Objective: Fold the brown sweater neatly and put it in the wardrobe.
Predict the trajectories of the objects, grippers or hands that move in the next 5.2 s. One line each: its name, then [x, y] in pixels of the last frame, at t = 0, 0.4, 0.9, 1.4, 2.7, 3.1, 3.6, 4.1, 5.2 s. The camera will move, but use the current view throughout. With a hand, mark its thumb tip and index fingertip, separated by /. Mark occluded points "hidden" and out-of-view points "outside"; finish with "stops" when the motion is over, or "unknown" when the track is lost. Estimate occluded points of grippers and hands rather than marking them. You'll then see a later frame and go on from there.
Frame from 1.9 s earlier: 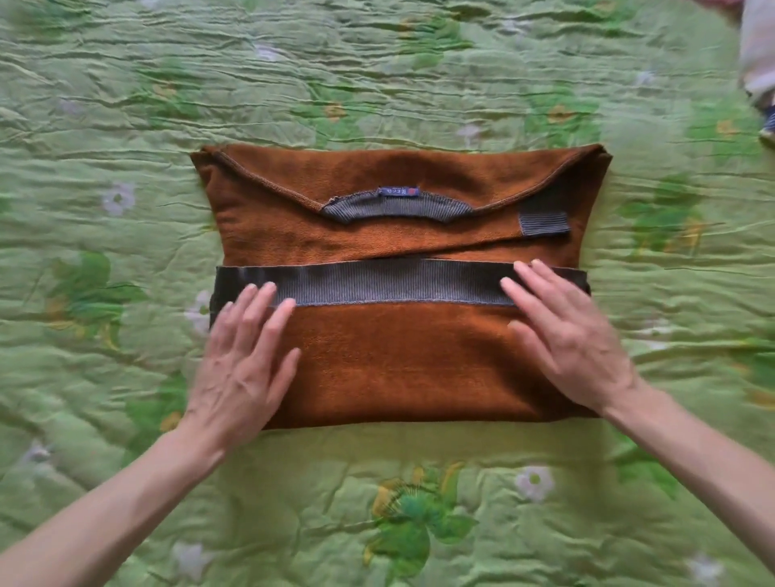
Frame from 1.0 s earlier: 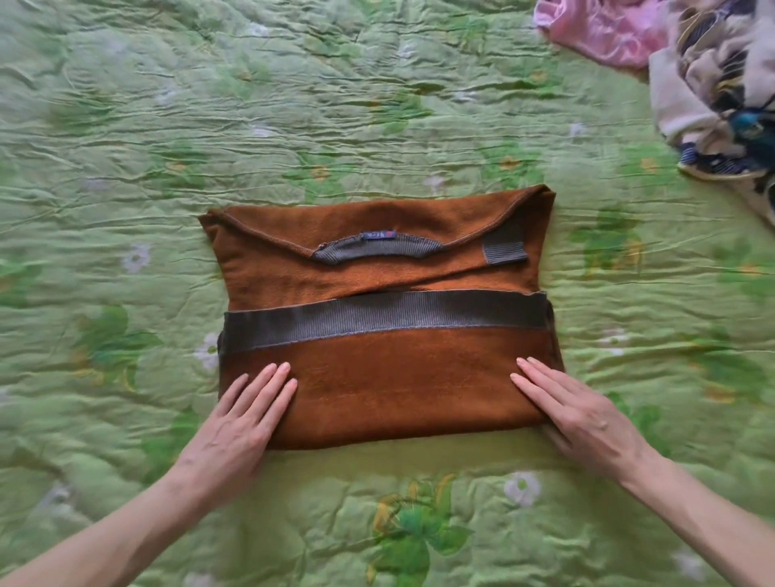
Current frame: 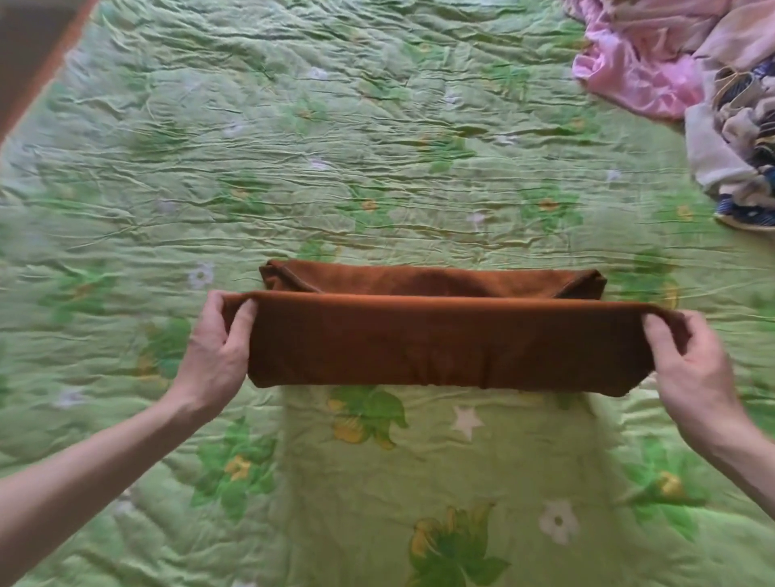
brown sweater: [442, 333] [437, 299] [438, 299] [437, 306] [443, 304] [387, 288] [343, 282] [338, 294] [371, 296]
left hand: [251, 302]/[252, 308] [274, 237]/[262, 244] [307, 252]/[296, 239] [325, 285]/[296, 252] [376, 308]/[367, 271] [355, 266]/[365, 262] [305, 263]/[308, 265] [309, 276]/[288, 244] [308, 264]/[324, 292]
right hand: [649, 312]/[646, 314] [591, 242]/[597, 255] [560, 241]/[580, 220] [528, 286]/[541, 259] [556, 298]/[601, 281] [431, 261]/[457, 222] [337, 288]/[332, 262] [342, 297]/[365, 254] [428, 259]/[425, 266]

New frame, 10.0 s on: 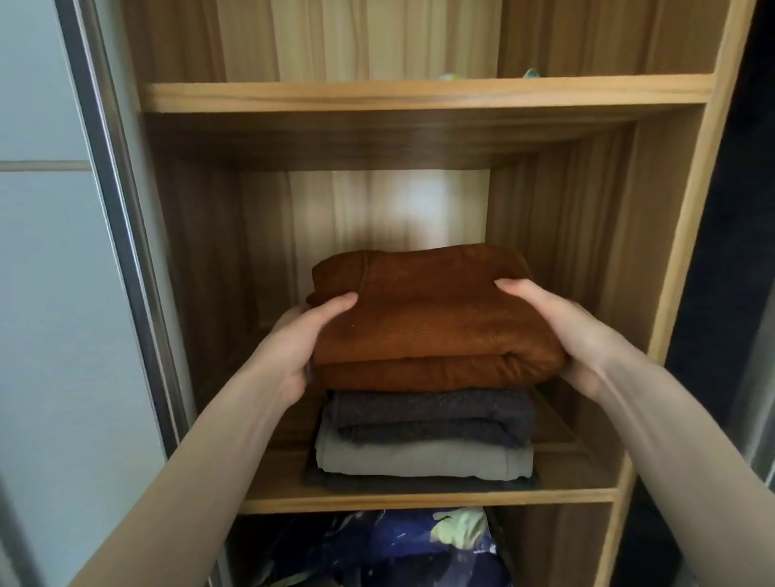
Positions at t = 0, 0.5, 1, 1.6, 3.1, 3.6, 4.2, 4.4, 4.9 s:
brown sweater: [434, 317] [439, 322] [433, 336] [400, 328] [273, 340] [273, 340] hidden hidden hidden
white sliding wardrobe door: [58, 327] [58, 327] [58, 327] [58, 327] [118, 326] [199, 333] [288, 331] [312, 322] [350, 318]
left hand: [362, 295]/[348, 302] [381, 299]/[316, 270] [426, 292]/[405, 281] [373, 293]/[356, 278] [127, 384]/[81, 307] [206, 392]/[143, 314] [301, 381]/[263, 315] [333, 380]/[300, 314] [389, 379]/[365, 312]
right hand: [494, 283]/[488, 300] [516, 290]/[528, 237] [440, 295]/[458, 281] [420, 300]/[439, 250] [123, 342]/[131, 257] [296, 335]/[320, 254] [375, 353]/[415, 281] [411, 351]/[454, 281] [471, 350]/[517, 277]

